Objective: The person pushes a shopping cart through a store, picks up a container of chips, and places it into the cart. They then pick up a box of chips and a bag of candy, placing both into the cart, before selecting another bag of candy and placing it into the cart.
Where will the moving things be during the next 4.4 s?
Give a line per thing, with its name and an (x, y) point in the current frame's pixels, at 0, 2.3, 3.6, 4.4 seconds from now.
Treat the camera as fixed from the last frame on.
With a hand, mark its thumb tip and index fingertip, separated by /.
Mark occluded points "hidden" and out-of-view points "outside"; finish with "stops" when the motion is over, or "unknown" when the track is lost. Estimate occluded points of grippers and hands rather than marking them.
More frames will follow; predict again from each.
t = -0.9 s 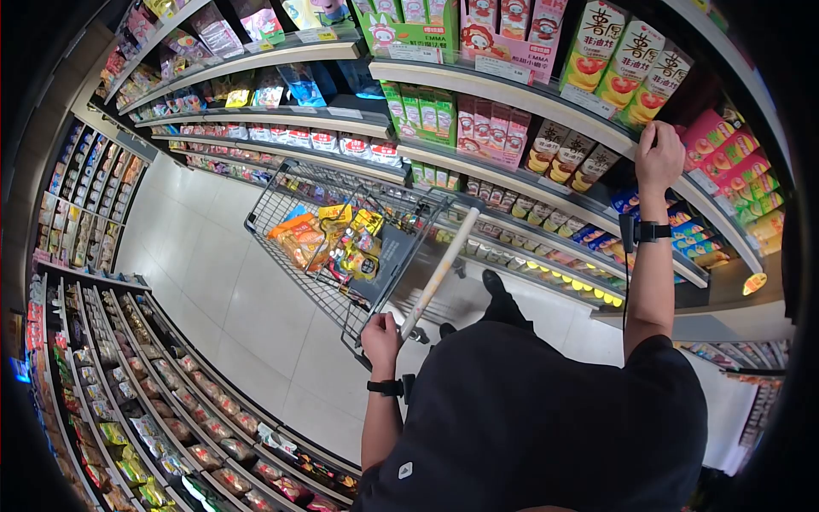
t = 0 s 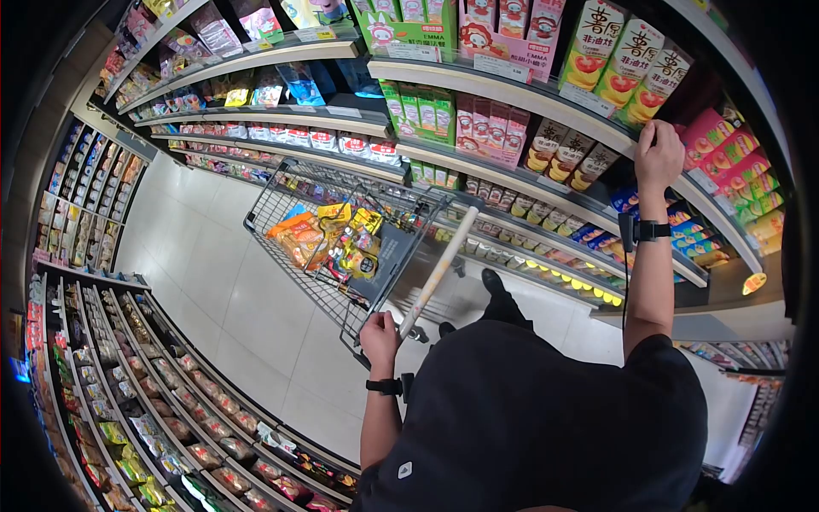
right hand: (649, 121)/(651, 125) (650, 122)/(651, 124) (650, 122)/(652, 123) (441, 224)/(438, 217)

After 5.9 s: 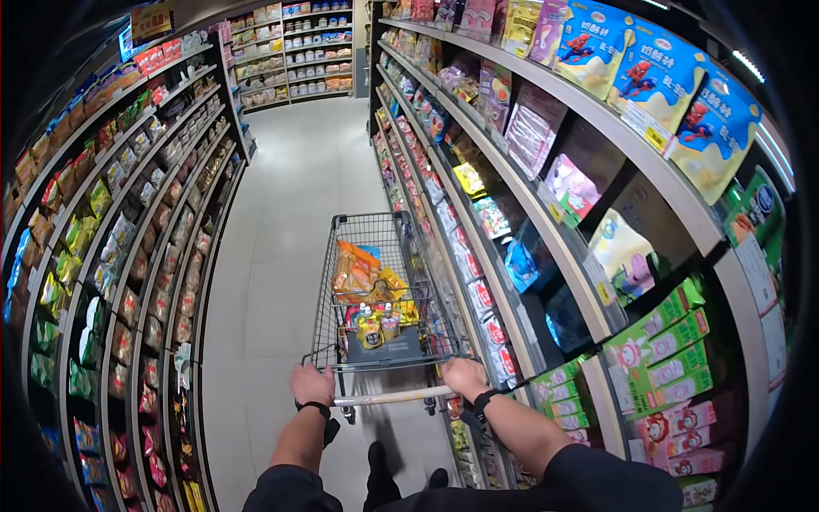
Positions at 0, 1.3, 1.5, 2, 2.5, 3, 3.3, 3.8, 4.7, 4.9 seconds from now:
metal shopping cart: (380, 314) (357, 212) (357, 198) (351, 176) (347, 158) (354, 158) (357, 158) (360, 155) (365, 162) (364, 162)
left hand: (328, 368)/(312, 372) (310, 249)/(297, 252) (307, 233)/(296, 238) (306, 209)/(297, 210) (318, 192)/(314, 192) (322, 198)/(319, 195) (336, 197)/(333, 195) (355, 204)/(364, 190) (362, 204)/(366, 199) (362, 204)/(365, 199)
right hand: (445, 367)/(449, 371) (402, 250)/(408, 257) (396, 232)/(401, 240) (387, 201)/(390, 206) (387, 182)/(388, 188) (387, 181)/(388, 187) (392, 182)/(394, 187) (395, 186)/(396, 192) (473, 103)/(480, 99) (479, 102)/(489, 97)

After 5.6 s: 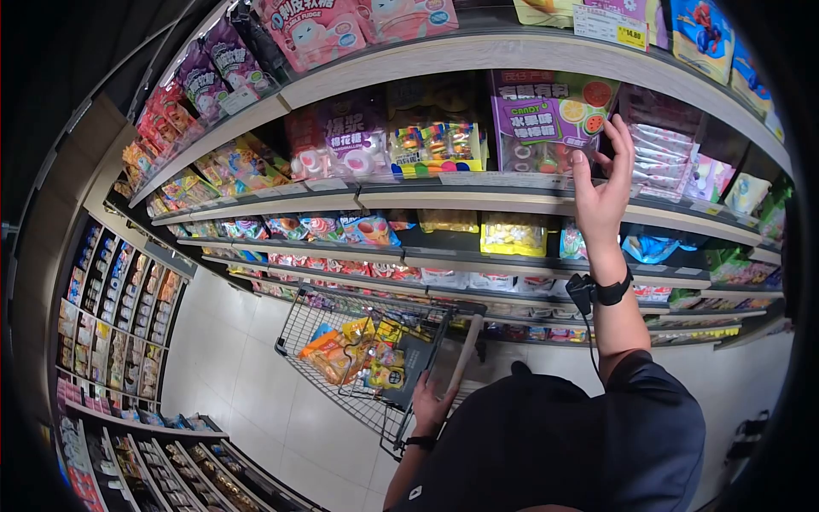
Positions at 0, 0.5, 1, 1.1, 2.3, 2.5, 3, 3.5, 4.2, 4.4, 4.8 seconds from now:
purple bag of fruit lollipops: (549, 124) (549, 124) (538, 124) (537, 133) (537, 160) (539, 163) (555, 166) (554, 184) (485, 314) (464, 311) (480, 295)
left hand: (456, 389)/(440, 380) (456, 389)/(441, 380) (456, 389)/(440, 380) (456, 389)/(440, 380) (456, 389)/(440, 380) (457, 389)/(441, 381) (455, 389)/(441, 380) (454, 389)/(440, 381) (438, 369)/(426, 355) (432, 361)/(418, 327) (473, 358)/(473, 329)
right hand: (579, 150)/(603, 122) (583, 136)/(618, 108) (575, 142)/(580, 130) (578, 148)/(581, 139) (577, 179)/(590, 164) (579, 185)/(603, 169) (576, 185)/(603, 157) (600, 199)/(614, 186) (536, 269)/(534, 257) (509, 276)/(504, 263) (520, 252)/(512, 242)

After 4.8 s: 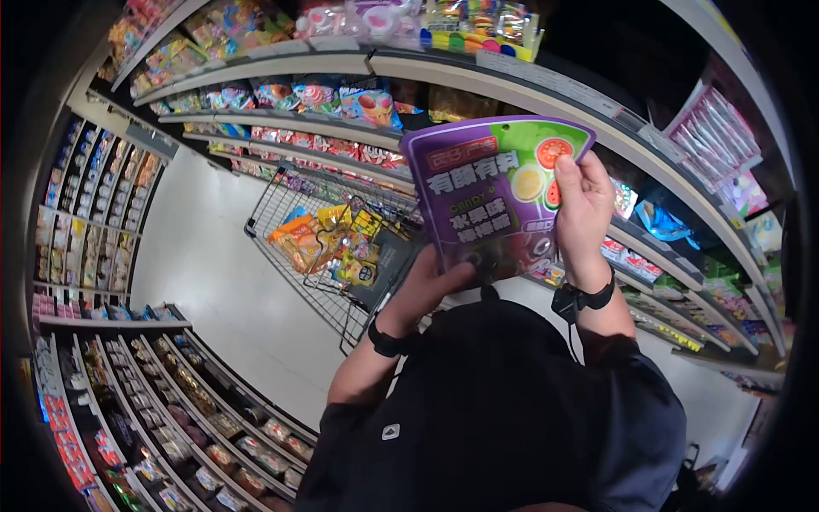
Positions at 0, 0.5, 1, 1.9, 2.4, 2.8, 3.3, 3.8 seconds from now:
purple bag of fruit lollipops: (494, 200) (510, 204) (486, 183) (473, 194) (548, 194) (584, 204) (596, 179) (607, 126)
purple bag of fruit lollipops: hidden hidden hidden hidden (502, 96) (579, 74) (612, 47) (624, 23)
left hand: (471, 271)/(475, 236) (480, 253)/(483, 245) (465, 237)/(463, 230) (456, 238)/(463, 216) (478, 109)/(484, 101) (562, 41)/(570, 43) (591, 6)/(586, 27) outside/(593, 10)
right hand: (561, 162)/(551, 148) (537, 231)/(551, 177) (503, 258)/(509, 207) (524, 248)/(535, 198) (591, 255)/(596, 233) (617, 269)/(622, 246) (630, 252)/(636, 228) (640, 206)/(647, 183)

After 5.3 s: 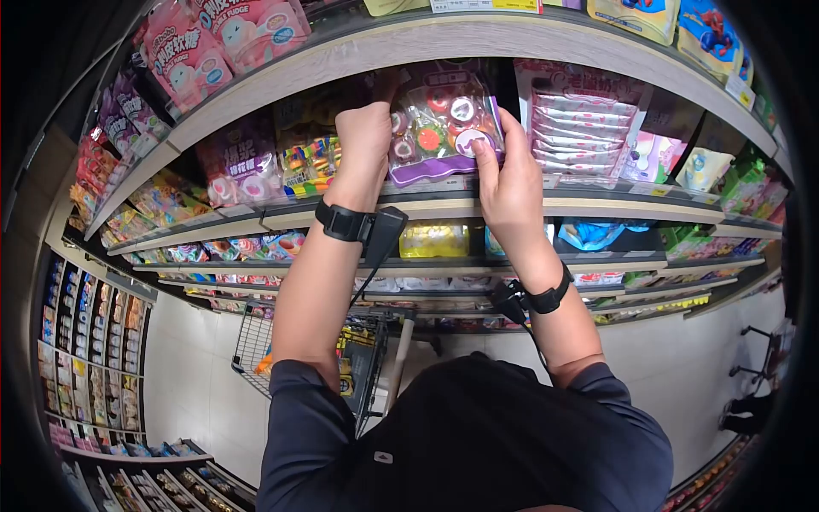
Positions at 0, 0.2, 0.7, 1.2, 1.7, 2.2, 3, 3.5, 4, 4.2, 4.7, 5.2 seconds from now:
metal shopping cart: (351, 361) (351, 361) (351, 361) (351, 361) (351, 361) (351, 361) (308, 371) (299, 375) (298, 379) (297, 381) (288, 382) (273, 389)
purple bag of fruit lollipops: (442, 123) (445, 123) (460, 122) (445, 121) (450, 121) (446, 131) stops
left hand: (395, 76)/(402, 91) (400, 69)/(395, 73) (400, 75)/(393, 98) (402, 88)/(396, 118) (393, 95)/(385, 113) (387, 120)/(356, 104) (355, 428)/(338, 429) (357, 430)/(354, 437) (358, 429)/(354, 436) (358, 430)/(354, 436) (347, 428)/(345, 433) (335, 422)/(332, 425)
right hand: (481, 142)/(495, 111) (478, 154)/(504, 114) (458, 204)/(455, 177) (462, 212)/(456, 196) (471, 218)/(469, 208) (463, 243)/(454, 238) (384, 344)/(377, 339) (379, 352)/(383, 348) (375, 350)/(380, 345) (375, 349)/(379, 345) (364, 347)/(371, 344) (350, 346)/(356, 343)

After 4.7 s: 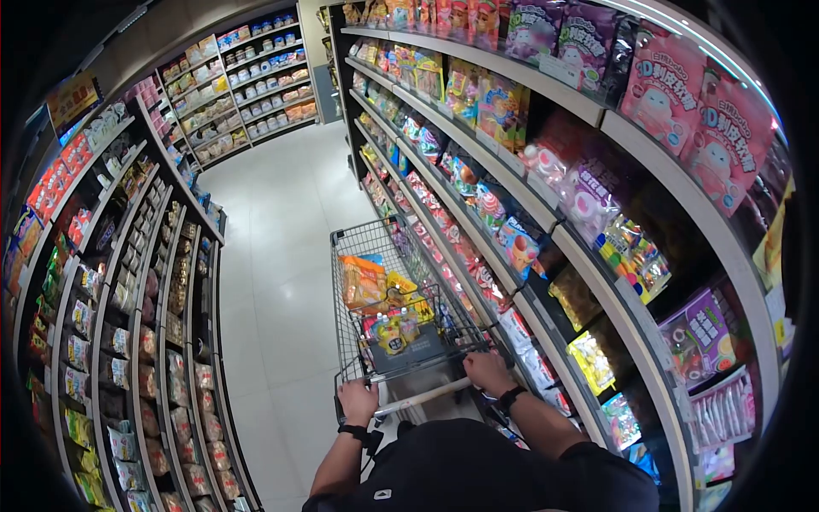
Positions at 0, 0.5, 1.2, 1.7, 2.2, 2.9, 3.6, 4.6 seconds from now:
metal shopping cart: (397, 314) (382, 303) (367, 263) (357, 221) (331, 193) (306, 167) (305, 145) (296, 131)
left hand: (375, 384)/(367, 383) (374, 371)/(366, 368) (360, 334)/(355, 332) (336, 285)/(332, 286) (315, 245)/(312, 249) (296, 209)/(293, 212) (284, 182)/(283, 186) (282, 163)/(279, 166)
right hand: (466, 360)/(470, 363) (460, 348)/(462, 350) (442, 312)/(448, 316) (408, 262)/(417, 269) (380, 224)/(386, 231) (354, 199)/(363, 202) (331, 167)/(340, 172) (321, 148)/(326, 152)

